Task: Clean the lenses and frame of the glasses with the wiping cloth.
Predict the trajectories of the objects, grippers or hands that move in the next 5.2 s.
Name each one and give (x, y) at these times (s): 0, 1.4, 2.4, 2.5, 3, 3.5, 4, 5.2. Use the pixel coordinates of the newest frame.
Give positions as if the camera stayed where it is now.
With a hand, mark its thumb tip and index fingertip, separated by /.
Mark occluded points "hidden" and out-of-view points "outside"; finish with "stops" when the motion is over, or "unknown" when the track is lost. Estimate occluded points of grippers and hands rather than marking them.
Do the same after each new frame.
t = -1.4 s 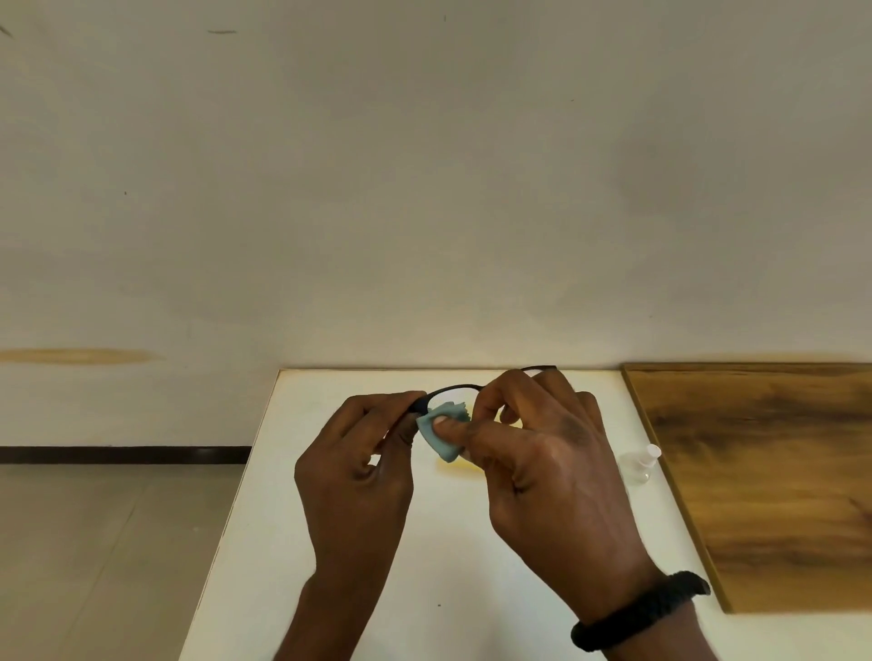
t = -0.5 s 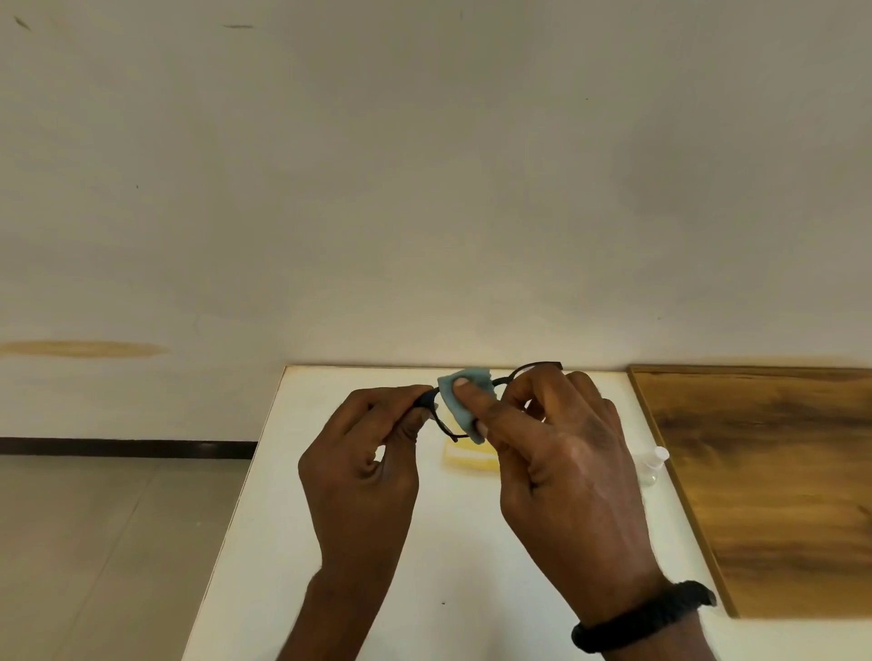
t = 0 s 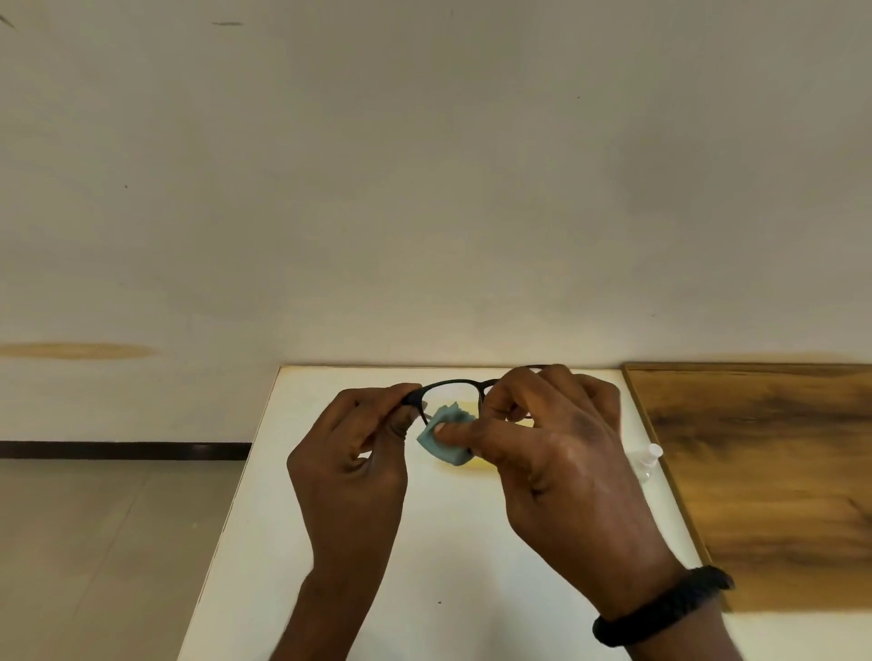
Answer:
black-framed glasses: (481, 391) (462, 382) (465, 397) (464, 395) (472, 400) (473, 400) (469, 404) (469, 414)
teal wiping cloth: (448, 433) (596, 361) (499, 411) (503, 416) (533, 413) (521, 392) (518, 431) (488, 412)
left hand: (403, 406)/(412, 385) (380, 391)/(387, 378) (387, 397)/(390, 386) (386, 394)/(388, 385) (391, 399)/(398, 389) (393, 395)/(398, 385) (393, 392)/(397, 383) (409, 403)/(421, 389)
right hand: (498, 440)/(450, 421) (615, 366)/(600, 339) (520, 426)/(491, 406) (521, 432)/(492, 409) (541, 427)/(521, 405) (533, 406)/(509, 376) (543, 444)/(503, 429) (510, 424)/(478, 397)

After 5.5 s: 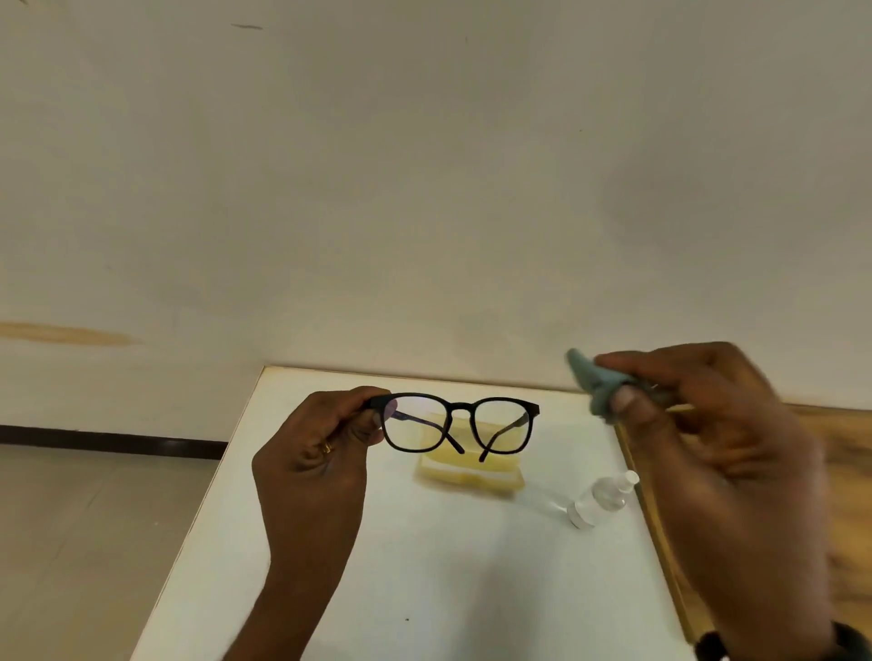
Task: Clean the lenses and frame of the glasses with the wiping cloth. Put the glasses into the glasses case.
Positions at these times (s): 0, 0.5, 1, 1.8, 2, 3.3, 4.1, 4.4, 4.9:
black-framed glasses: (459, 420) (456, 419) (466, 428) (481, 458) (483, 463) (494, 473) (491, 472) (500, 471) (518, 458)
teal wiping cloth: (598, 383) (565, 542) (544, 552) (556, 554) stops
left hand: (373, 413)/(387, 398) (374, 413)/(382, 396) (383, 414)/(393, 399) (402, 434)/(415, 416) (416, 438)/(423, 423) (430, 461)/(433, 439) (411, 461)/(424, 444) (417, 461)/(429, 439) (440, 484)/(435, 469)
right hand: (611, 386)/(603, 362) (577, 541)/(562, 546) (562, 548)/(545, 543) (544, 476)/(548, 436) (542, 475)/(538, 462) (563, 492)/(548, 463) (556, 482)/(555, 457) (571, 485)/(562, 465) (583, 485)/(576, 460)

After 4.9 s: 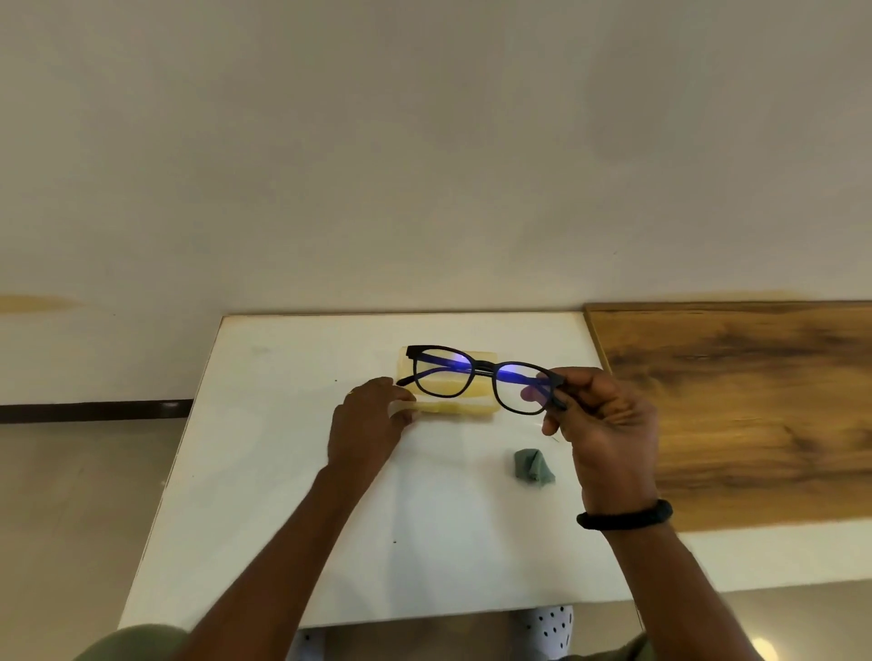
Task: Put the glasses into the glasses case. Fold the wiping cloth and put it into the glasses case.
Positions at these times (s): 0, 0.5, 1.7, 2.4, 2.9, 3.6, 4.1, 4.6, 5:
black-framed glasses: (482, 377) (429, 412) (398, 430) (400, 434) (402, 428) (406, 420) stops
teal wiping cloth: (533, 466) (533, 466) (533, 466) (533, 466) (533, 466) (533, 466) (533, 466) (484, 440) (447, 438)
translucent yellow glasses case: (447, 384) (399, 426) (406, 420) (408, 419) (406, 415) (405, 409) stops
left hand: (417, 415)/(412, 401) (364, 471)/(360, 458) (375, 460)/(343, 417) (376, 459)/(346, 417) (377, 449)/(348, 416) (376, 437)/(354, 415) (408, 468)/(404, 442) (440, 447)/(439, 433) (437, 427)/(440, 416)
right hand: (555, 399)/(546, 374) (494, 420)/(486, 408) (465, 421)/(453, 407) (465, 427)/(453, 422) (470, 420)/(459, 413) (478, 413)/(466, 408) (570, 485)/(561, 475) (491, 434)/(490, 452) (467, 408)/(444, 432)

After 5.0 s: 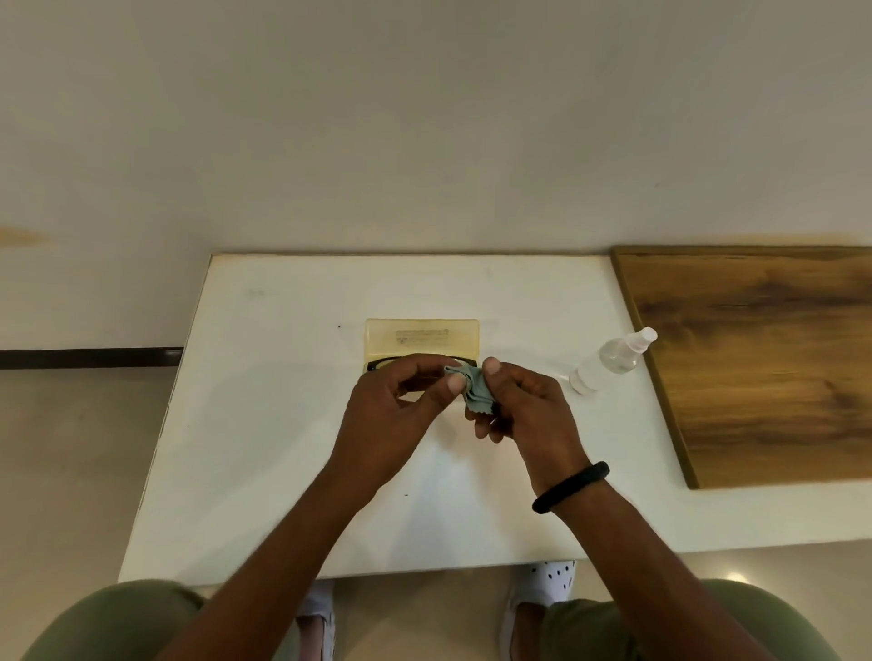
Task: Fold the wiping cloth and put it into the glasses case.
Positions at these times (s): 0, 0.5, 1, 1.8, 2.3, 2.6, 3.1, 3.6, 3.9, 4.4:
teal wiping cloth: (476, 388) (449, 368) (448, 362) (485, 423) (490, 439) (497, 475) (496, 436) (510, 421) (532, 420) (499, 440)
left hand: (456, 376)/(460, 364) (411, 346)/(433, 343) (427, 356)/(446, 359) (445, 359)/(473, 366) (473, 404)/(484, 411) (492, 417)/(497, 443) (476, 410)/(486, 409) (464, 419)/(476, 407) (461, 410)/(466, 403) (416, 412)/(425, 401)
right hand: (490, 356)/(463, 382) (507, 348)/(498, 361) (453, 384)/(462, 381) (516, 377)/(498, 387) (515, 400)/(513, 410) (520, 395)/(509, 411) (545, 384)/(536, 396) (605, 362)/(583, 374) (653, 354)/(619, 354) (606, 399)/(602, 401)

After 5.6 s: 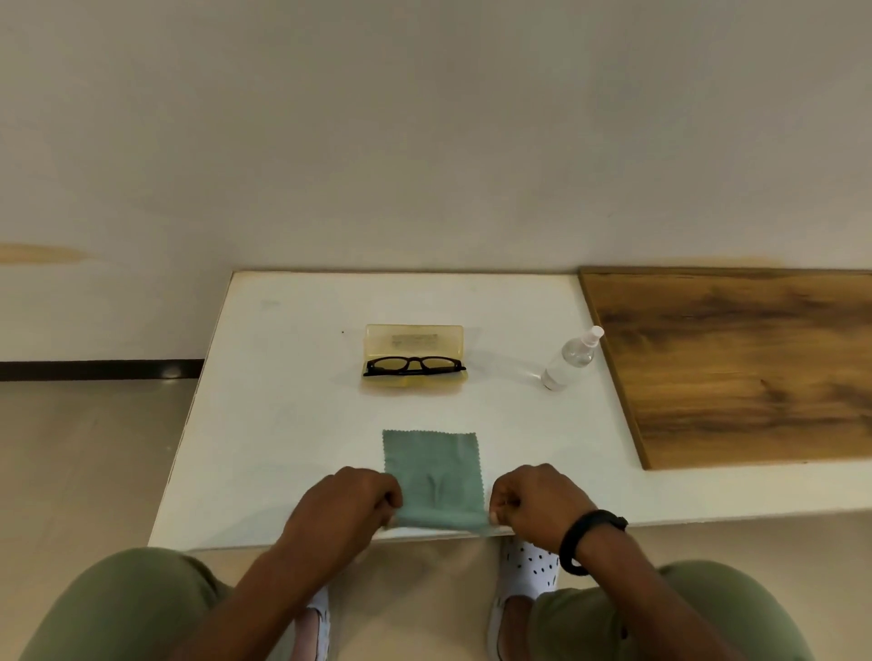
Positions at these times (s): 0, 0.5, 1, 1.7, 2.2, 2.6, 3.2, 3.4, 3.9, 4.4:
teal wiping cloth: (435, 480) (431, 457) (430, 454) (421, 456) (421, 456) (432, 450) (446, 454) (456, 459) (464, 472) (465, 465)
left hand: (389, 497)/(400, 493) (390, 434)/(396, 430) (392, 427)/(396, 413) (401, 489)/(376, 442) (385, 419)/(392, 411) (394, 422)/(395, 422) (412, 425)/(406, 435) (443, 418)/(433, 430) (474, 435)/(464, 425) (456, 443)/(457, 435)
right hand: (510, 507)/(498, 523) (493, 437)/(484, 444) (492, 424)/(484, 426) (477, 486)/(500, 439) (419, 468)/(424, 471) (395, 521)/(398, 496) (424, 484)/(422, 488) (458, 483)/(452, 489) (491, 492)/(480, 503) (501, 457)/(500, 450)

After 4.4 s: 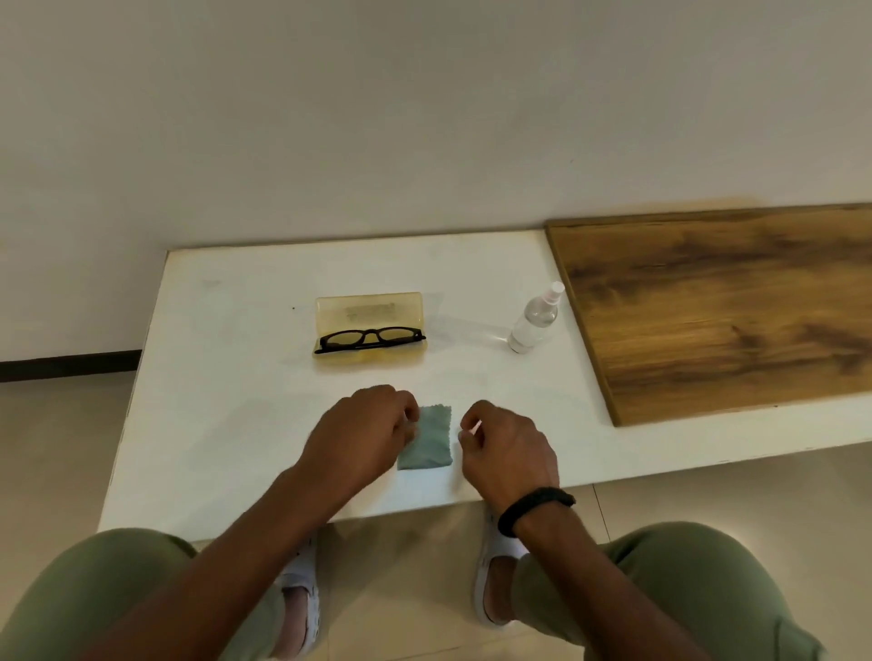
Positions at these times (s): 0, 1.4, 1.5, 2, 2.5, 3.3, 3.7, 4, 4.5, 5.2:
teal wiping cloth: (426, 438) (418, 439) (419, 436) (422, 435) (420, 431) (421, 444) (423, 447) (422, 448) (420, 438) (400, 356)
left hand: (415, 417)/(418, 408) (400, 404)/(398, 407) (401, 402)/(400, 403) (395, 396)/(405, 382) (397, 396)/(407, 379) (405, 447)/(415, 408) (406, 458)/(411, 425) (400, 416)/(397, 414) (402, 433)/(401, 428) (367, 346)/(379, 338)
right hand: (464, 426)/(463, 420) (438, 416)/(442, 417) (439, 407)/(442, 408) (447, 405)/(427, 402) (445, 402)/(430, 398) (446, 434)/(425, 415) (459, 447)/(436, 424) (460, 409)/(448, 408) (441, 437)/(437, 433) (420, 349)/(421, 347)

